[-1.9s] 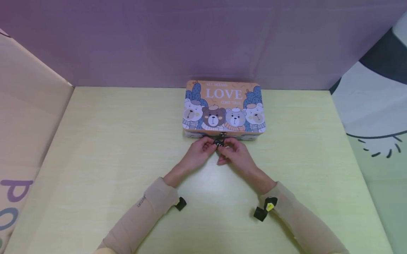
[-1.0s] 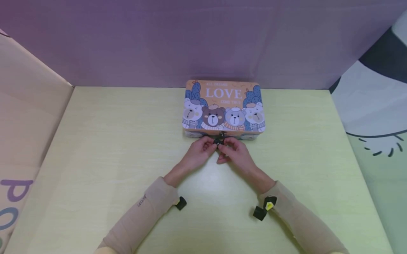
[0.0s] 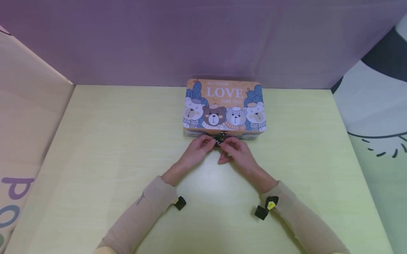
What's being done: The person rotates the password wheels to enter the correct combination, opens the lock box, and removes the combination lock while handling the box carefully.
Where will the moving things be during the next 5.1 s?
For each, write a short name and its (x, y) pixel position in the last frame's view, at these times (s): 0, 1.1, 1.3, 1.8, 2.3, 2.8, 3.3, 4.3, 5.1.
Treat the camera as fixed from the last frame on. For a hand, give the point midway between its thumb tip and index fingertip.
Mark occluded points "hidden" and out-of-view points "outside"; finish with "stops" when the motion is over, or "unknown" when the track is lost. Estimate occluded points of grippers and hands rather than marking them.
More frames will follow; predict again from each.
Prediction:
right hand: (222, 145) (220, 146) (220, 146) (220, 147) (220, 146) (220, 147) (220, 145) (226, 138) (227, 138)

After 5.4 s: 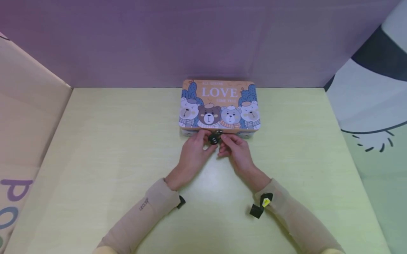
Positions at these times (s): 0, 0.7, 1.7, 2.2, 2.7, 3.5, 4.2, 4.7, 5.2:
small black combination padlock: (214, 138) (214, 138) (214, 139) (214, 138) (214, 139) (214, 141) (210, 142) (205, 144) (202, 147)
left hand: (215, 141) (215, 139) (215, 139) (215, 139) (215, 140) (215, 141) (212, 142) (207, 144) (203, 147)
right hand: (223, 137) (223, 137) (222, 137) (223, 138) (223, 138) (223, 140) (220, 141) (215, 143) (211, 145)

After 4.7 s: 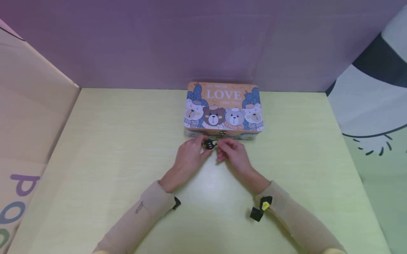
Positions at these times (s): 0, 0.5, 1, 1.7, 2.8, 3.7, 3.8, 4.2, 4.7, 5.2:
small black combination padlock: (209, 145) (206, 147) (201, 149) (195, 151) (190, 151) stops
left hand: (211, 145) (206, 147) (202, 148) (197, 152) (190, 154) stops
right hand: (218, 144) (214, 146) (210, 146) (203, 148) (194, 144) stops

